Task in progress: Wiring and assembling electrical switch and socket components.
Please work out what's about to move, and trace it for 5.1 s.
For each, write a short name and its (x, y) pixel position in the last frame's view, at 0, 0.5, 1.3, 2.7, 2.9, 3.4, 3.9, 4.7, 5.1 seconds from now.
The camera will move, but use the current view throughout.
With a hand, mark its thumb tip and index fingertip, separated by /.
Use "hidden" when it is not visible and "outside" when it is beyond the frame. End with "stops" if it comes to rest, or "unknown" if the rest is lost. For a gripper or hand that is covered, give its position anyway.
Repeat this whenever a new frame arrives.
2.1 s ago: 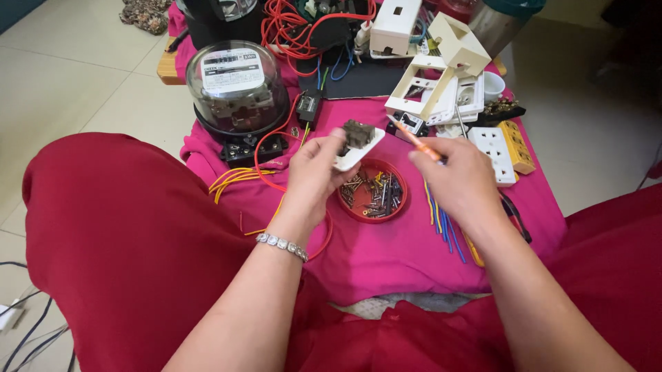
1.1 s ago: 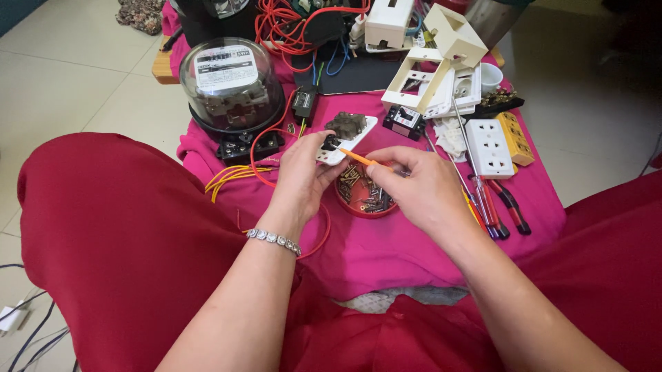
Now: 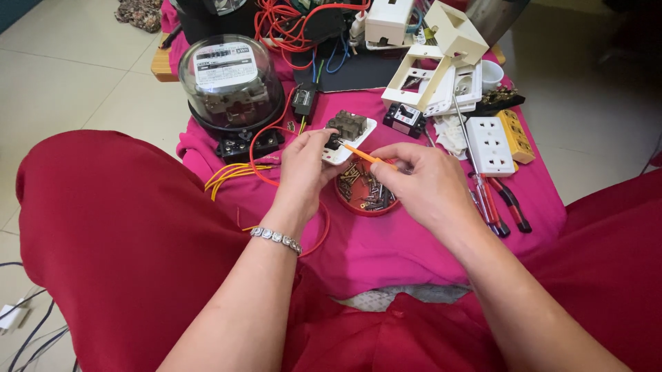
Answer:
left hand: (327, 131)/(334, 130) (339, 147)/(337, 128) (342, 148)/(341, 129) (345, 152)/(345, 133) (345, 152)/(347, 133) (344, 153)/(344, 135) (347, 156)/(348, 136) (344, 150)/(341, 131) (345, 150)/(344, 131)
right hand: (376, 172)/(374, 158) (379, 167)/(380, 157) (384, 167)/(388, 170) (384, 169)/(392, 163) (392, 160)/(390, 175) (386, 167)/(389, 166) (386, 167)/(388, 168) (390, 160)/(382, 159) (393, 158)/(384, 165)

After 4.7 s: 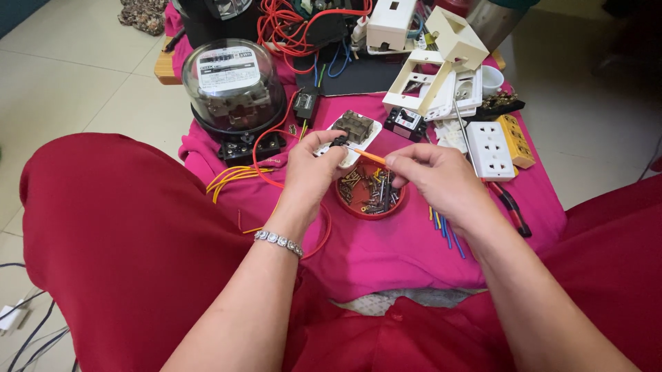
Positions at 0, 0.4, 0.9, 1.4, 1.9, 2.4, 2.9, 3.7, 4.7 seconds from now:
right hand: (392, 164)/(383, 162) (395, 161)/(386, 168) (396, 157)/(391, 173) (395, 156)/(389, 171) (390, 161)/(386, 170) (384, 164)/(381, 161) (390, 168)/(389, 162) (390, 164)/(387, 173) (390, 169)/(388, 160)

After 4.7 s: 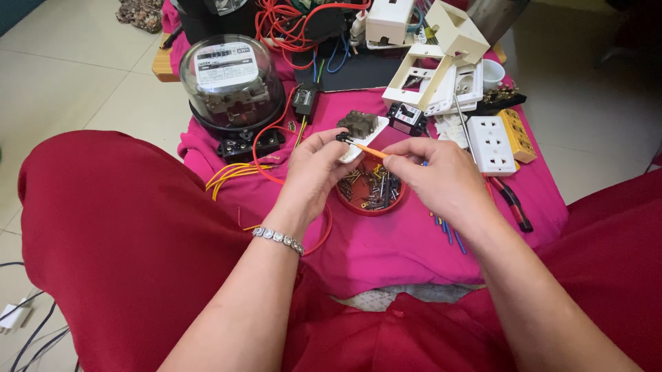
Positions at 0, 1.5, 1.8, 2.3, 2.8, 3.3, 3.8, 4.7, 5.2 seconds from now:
orange tester screwdriver: (392, 159) (392, 166) (391, 167) (390, 167) (391, 167) (392, 167) (393, 168) (386, 171) (387, 174)
right hand: (391, 166)/(388, 157) (396, 160)/(386, 167) (392, 163)/(387, 171) (389, 160)/(387, 170) (385, 168)/(391, 165) (389, 160)/(389, 173) (392, 161)/(391, 169) (384, 169)/(380, 164) (388, 172)/(379, 167)

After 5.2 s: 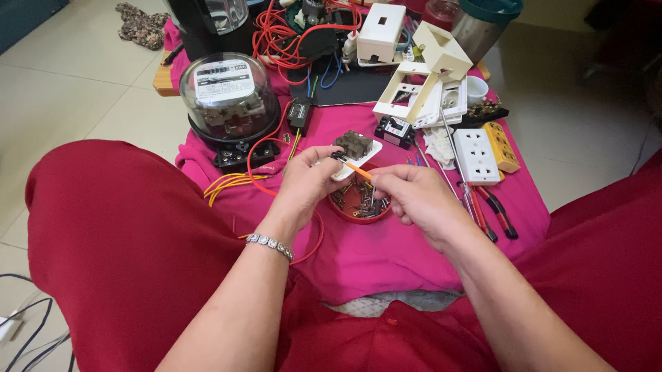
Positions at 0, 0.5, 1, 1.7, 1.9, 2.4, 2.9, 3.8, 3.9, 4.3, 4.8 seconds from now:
white switch and socket plate: (348, 153) (348, 152) (348, 153) (349, 155) (349, 151) (350, 149) (349, 148) (352, 139) (353, 138) (352, 141) (351, 144)
right hand: (378, 180)/(370, 176) (376, 175)/(370, 189) (377, 183)/(369, 171) (372, 184)/(365, 180) (370, 181)/(367, 184) (374, 176)/(364, 184) (371, 179)/(365, 182) (365, 189)/(365, 175) (364, 191)/(363, 178) (361, 181)/(359, 178) (371, 180)/(370, 174)

